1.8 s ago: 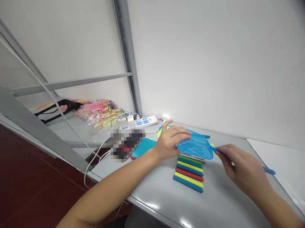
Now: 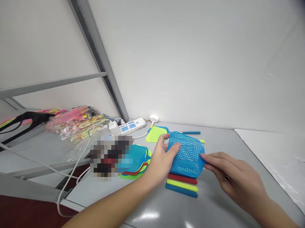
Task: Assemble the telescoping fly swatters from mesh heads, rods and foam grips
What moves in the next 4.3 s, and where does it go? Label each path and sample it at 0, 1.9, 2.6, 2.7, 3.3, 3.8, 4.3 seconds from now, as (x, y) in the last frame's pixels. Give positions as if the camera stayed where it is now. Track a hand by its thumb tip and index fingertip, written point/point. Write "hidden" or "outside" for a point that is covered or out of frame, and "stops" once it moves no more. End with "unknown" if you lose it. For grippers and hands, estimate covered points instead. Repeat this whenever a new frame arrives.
blue mesh swatter head: (186, 155) (135, 159) stops
blue foam grip: hidden (172, 196) outside outside (185, 179) (218, 179) (197, 195)
telescoping metal rod: hidden (200, 185) (205, 183) (206, 183) (208, 181) (222, 182) (201, 195)
left hand: (181, 142)/(174, 136) (182, 221)/(173, 183) outside outside (184, 182)/(189, 176) (211, 177)/(214, 169) (195, 204)/(184, 200)
right hand: (210, 165)/(200, 157) (198, 162)/(192, 200) (292, 173)/(297, 220) (287, 170)/(281, 201) (227, 188)/(210, 171) (221, 180)/(230, 199) (202, 199)/(213, 207)

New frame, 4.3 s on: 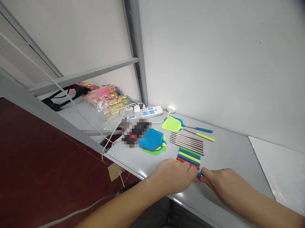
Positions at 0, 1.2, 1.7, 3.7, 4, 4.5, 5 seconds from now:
blue foam grip: (198, 175) (228, 182) (225, 180) (190, 176) (190, 173) stops
telescoping metal rod: (202, 176) (248, 193) (247, 195) (257, 184) (277, 192) (198, 129) (185, 129)
left hand: (196, 179)/(188, 175) (215, 181)/(217, 181) (215, 177)/(220, 175) (180, 173)/(185, 161) (184, 174)/(189, 161) (186, 176)/(189, 160) (186, 175)/(188, 159)
right hand: (202, 178)/(208, 185) (229, 182)/(226, 180) (225, 182)/(230, 193) (253, 189)/(248, 177) (251, 181)/(253, 181) (204, 134)/(205, 136) (192, 135)/(189, 134)

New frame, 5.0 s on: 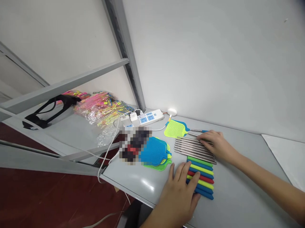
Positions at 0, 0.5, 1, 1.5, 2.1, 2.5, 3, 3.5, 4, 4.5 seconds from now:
yellow mesh swatter head: (175, 130) (175, 130) (175, 130) (176, 128) (172, 134) (175, 131) (194, 130) (191, 175) (202, 204) (193, 200)
yellow foam grip: (224, 144) (224, 144) hidden hidden hidden (234, 149) (268, 179) outside outside outside
telescoping metal rod: (193, 134) (193, 134) (194, 134) (195, 134) (192, 139) (195, 137) (218, 143) (227, 186) (234, 208) (224, 203)
left hand: (201, 195)/(201, 173) (199, 194)/(202, 173) (210, 203)/(208, 176) (225, 201)/(216, 168) (228, 205)/(208, 159) (227, 197)/(210, 155) (214, 194)/(209, 166) (173, 167)/(172, 158) (169, 181)/(175, 167) (181, 199)/(182, 203)
right hand: (201, 141)/(196, 140) (193, 141)/(189, 143) (200, 136)/(199, 137) (201, 135)/(201, 137) (200, 141)/(199, 141) (203, 138)/(201, 139) (230, 151)/(226, 148) (243, 204)/(229, 189) (243, 227)/(227, 220) (232, 214)/(219, 207)

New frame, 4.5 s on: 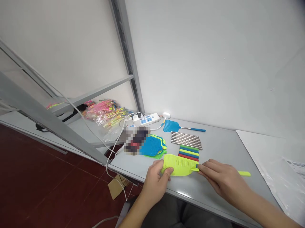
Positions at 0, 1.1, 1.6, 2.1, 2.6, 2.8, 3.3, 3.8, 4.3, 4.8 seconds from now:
yellow mesh swatter head: (179, 165) (185, 160) (177, 156) (164, 141) (151, 143) stops
yellow foam grip: (243, 173) (262, 167) (224, 153) (198, 144) (180, 138) (183, 138) (202, 159) (218, 209) (192, 173) (198, 179)
telescoping metal rod: (202, 170) (208, 162) (213, 163) (192, 142) (162, 149) (165, 149) (227, 131) (262, 146) (266, 168) (257, 173)
left hand: (172, 166)/(173, 171) (177, 153)/(182, 166) (171, 150)/(175, 155) (148, 152)/(150, 153) (150, 153)/(151, 147) (154, 151)/(156, 147) (207, 164)/(211, 168) (220, 200)/(209, 215) (191, 170)/(188, 168) (192, 171)/(191, 173)
right hand: (204, 172)/(197, 171) (218, 165)/(206, 162) (207, 158)/(204, 156) (178, 146)/(179, 149) (161, 145)/(159, 147) (161, 149)/(159, 147) (225, 124)/(221, 149) outside (274, 150)/(268, 165) (262, 162)/(249, 166)

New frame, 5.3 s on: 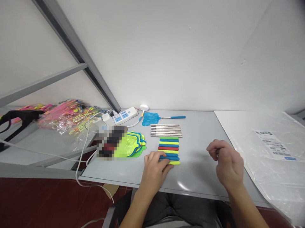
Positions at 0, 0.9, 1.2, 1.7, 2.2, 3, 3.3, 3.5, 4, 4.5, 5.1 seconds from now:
telescoping metal rod: (218, 152) (200, 153) (198, 152) (173, 153) (161, 122) (163, 125) stops
blue mesh swatter head: (151, 118) (151, 118) (151, 118) (151, 118) (151, 118) (151, 118) (152, 109) (156, 105) (164, 165) (179, 148) (174, 140)
blue foam grip: (178, 117) (178, 117) (178, 117) (178, 117) (178, 117) (182, 116) (184, 116) (186, 116) (236, 165) hidden hidden
telescoping metal rod: (166, 118) (166, 118) (166, 118) (166, 118) (166, 118) (165, 118) (167, 112) (174, 112) (186, 163) (202, 156) (195, 147)
left hand: (171, 164)/(171, 163) (169, 164)/(169, 156) (168, 161)/(169, 154) (161, 152)/(165, 156) (166, 158)/(164, 147) (173, 159)/(172, 151) (179, 166)/(174, 152) (171, 158)/(168, 145) (149, 165)/(150, 152) (135, 144)/(133, 138) (137, 138)/(140, 134)
right hand: (220, 147)/(209, 151) (193, 151)/(191, 145) (202, 154)/(201, 154) (182, 156)/(176, 156) (162, 121)/(161, 123) (167, 118)/(168, 119) (171, 113)/(171, 113) (178, 115)/(178, 114) (182, 168)/(186, 170) (201, 163)/(197, 160) (193, 152)/(191, 153)

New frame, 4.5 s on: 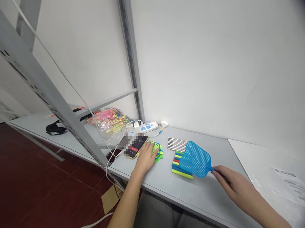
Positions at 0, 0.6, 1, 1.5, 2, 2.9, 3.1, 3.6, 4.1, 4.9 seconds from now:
blue mesh swatter head: (195, 159) (191, 153) (191, 144) (182, 139) (167, 152) (151, 153) (151, 152) stops
blue foam grip: hidden hidden hidden (227, 164) (204, 153) (179, 141) (183, 150) (207, 200) (211, 192) (189, 188)
telescoping metal rod: (216, 170) (210, 163) (207, 153) (196, 149) (194, 149) (163, 157) (174, 160) (234, 174) (247, 185) (243, 163)
left hand: (158, 149)/(156, 145) (162, 143)/(164, 141) (193, 141)/(195, 134) (180, 138)/(177, 140) (161, 145)/(167, 152) (154, 160)/(154, 149) (152, 158)/(154, 150) (204, 196)/(201, 219) (220, 200)/(212, 207) (190, 178)/(180, 194)
right hand: (214, 175)/(211, 175) (208, 165)/(205, 168) (205, 153)/(204, 159) (196, 153)/(193, 148) (192, 151)/(190, 148) (164, 150)/(155, 149) (166, 148)/(160, 147) (224, 164)/(219, 176) (249, 174)/(237, 184) (273, 141)/(268, 155)

